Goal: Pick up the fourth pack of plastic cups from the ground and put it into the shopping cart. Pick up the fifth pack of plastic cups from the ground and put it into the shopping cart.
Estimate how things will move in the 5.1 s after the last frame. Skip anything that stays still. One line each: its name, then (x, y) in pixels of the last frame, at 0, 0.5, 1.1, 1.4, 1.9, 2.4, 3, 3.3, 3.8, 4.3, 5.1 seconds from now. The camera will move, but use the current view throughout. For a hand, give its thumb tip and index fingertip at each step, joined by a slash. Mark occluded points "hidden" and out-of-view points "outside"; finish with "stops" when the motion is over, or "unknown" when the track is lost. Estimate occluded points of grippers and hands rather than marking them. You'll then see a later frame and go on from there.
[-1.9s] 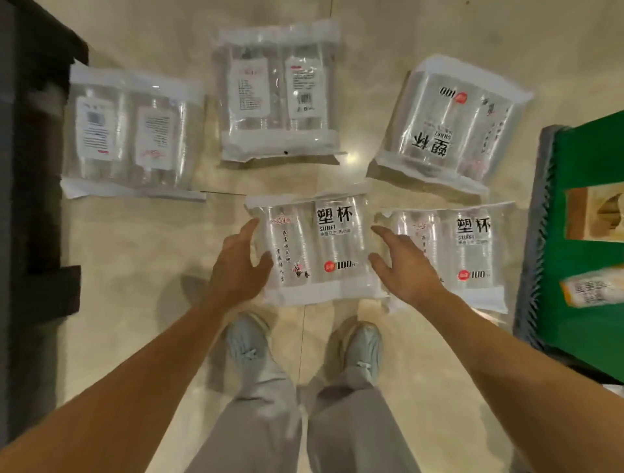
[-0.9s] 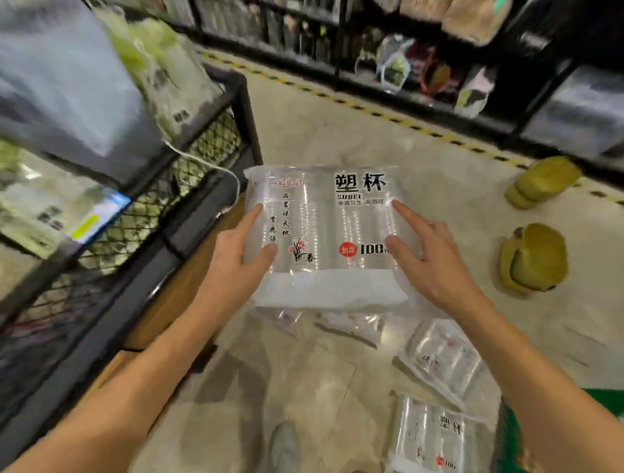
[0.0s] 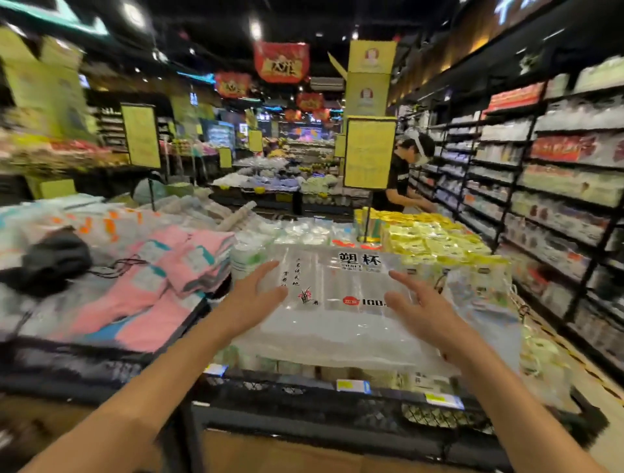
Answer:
clear pack of plastic cups: (336, 304) (89, 313) outside outside outside outside outside outside outside outside hidden
left hand: (288, 284)/(282, 256) (11, 309)/(6, 277) outside outside outside outside outside outside outside outside outside
right hand: (385, 292)/(388, 270) (145, 283)/(159, 260) outside outside outside outside outside outside outside outside outside

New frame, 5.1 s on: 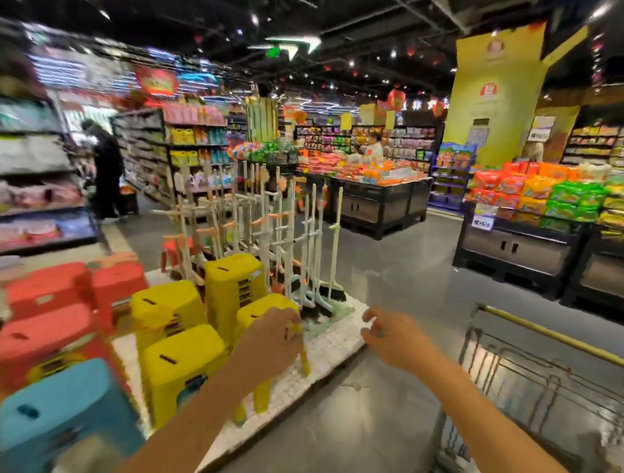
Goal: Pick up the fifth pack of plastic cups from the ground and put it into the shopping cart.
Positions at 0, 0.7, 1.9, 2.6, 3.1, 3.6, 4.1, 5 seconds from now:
left hand: (297, 331)/(296, 319) outside unknown
right hand: (358, 329)/(359, 322) outside unknown

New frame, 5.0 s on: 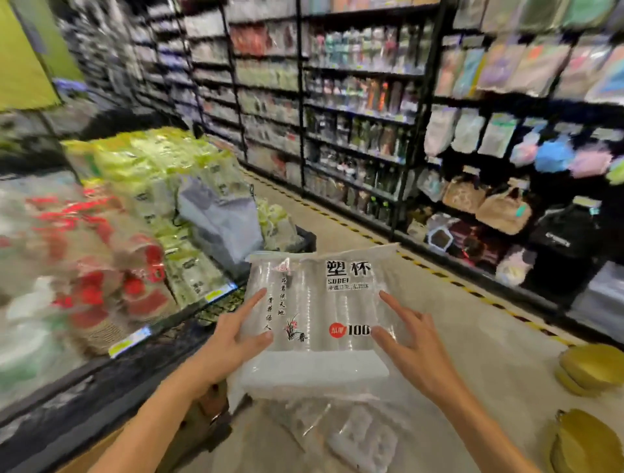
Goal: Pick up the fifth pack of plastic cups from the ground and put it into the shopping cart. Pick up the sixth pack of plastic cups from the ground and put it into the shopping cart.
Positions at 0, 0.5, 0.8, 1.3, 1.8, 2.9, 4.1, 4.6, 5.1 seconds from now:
clear pack of plastic cups: (320, 324) (98, 324) outside hidden hidden hidden hidden hidden hidden
left hand: (272, 329)/(265, 286) outside outside unknown
right hand: (368, 324)/(375, 286) (135, 280)/(129, 245) outside unknown

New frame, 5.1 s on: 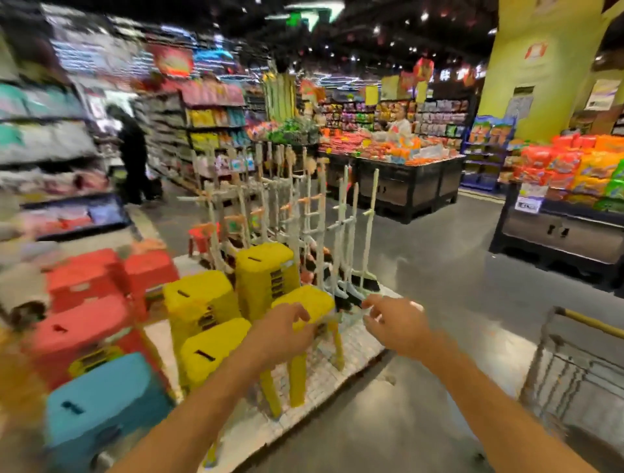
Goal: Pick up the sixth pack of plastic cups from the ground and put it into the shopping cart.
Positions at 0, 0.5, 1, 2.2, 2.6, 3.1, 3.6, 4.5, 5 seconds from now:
left hand: (316, 323)/(313, 316) (19, 410)/(19, 404) unknown
right hand: (368, 317)/(364, 308) (105, 354)/(102, 348) outside unknown

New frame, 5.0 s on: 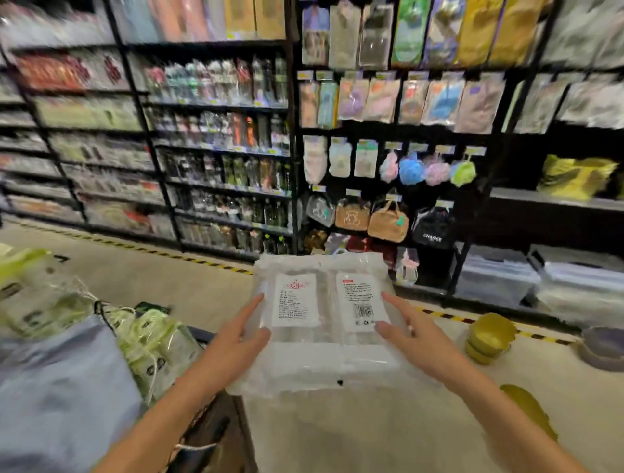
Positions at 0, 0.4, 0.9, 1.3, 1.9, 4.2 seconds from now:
clear pack of plastic cups: (324, 322) (258, 321) outside hidden hidden hidden
left hand: (271, 327)/(268, 292) (197, 347)/(167, 312) unknown
right hand: (375, 322)/(381, 289) (314, 296)/(310, 261) outside unknown

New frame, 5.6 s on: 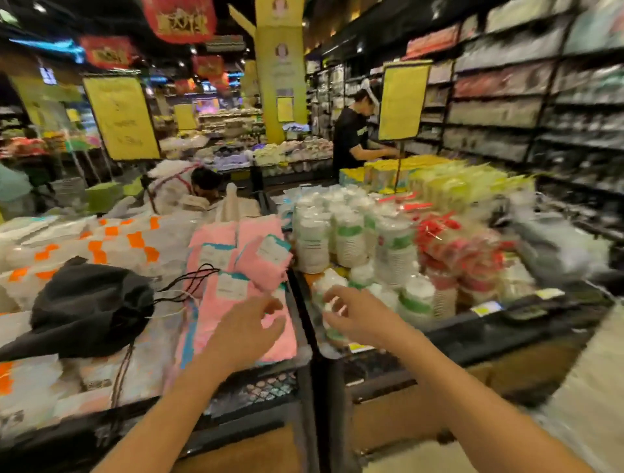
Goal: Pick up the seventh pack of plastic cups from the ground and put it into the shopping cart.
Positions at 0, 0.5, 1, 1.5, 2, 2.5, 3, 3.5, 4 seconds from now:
clear pack of plastic cups: hidden (559, 455) (559, 455) (559, 455) (559, 455) (564, 456) outside outside outside
left hand: (293, 315)/(290, 309) outside outside outside outside (561, 438)/(565, 423) outside outside outside
right hand: (330, 312)/(330, 303) outside outside outside outside (588, 472)/outside outside outside unknown

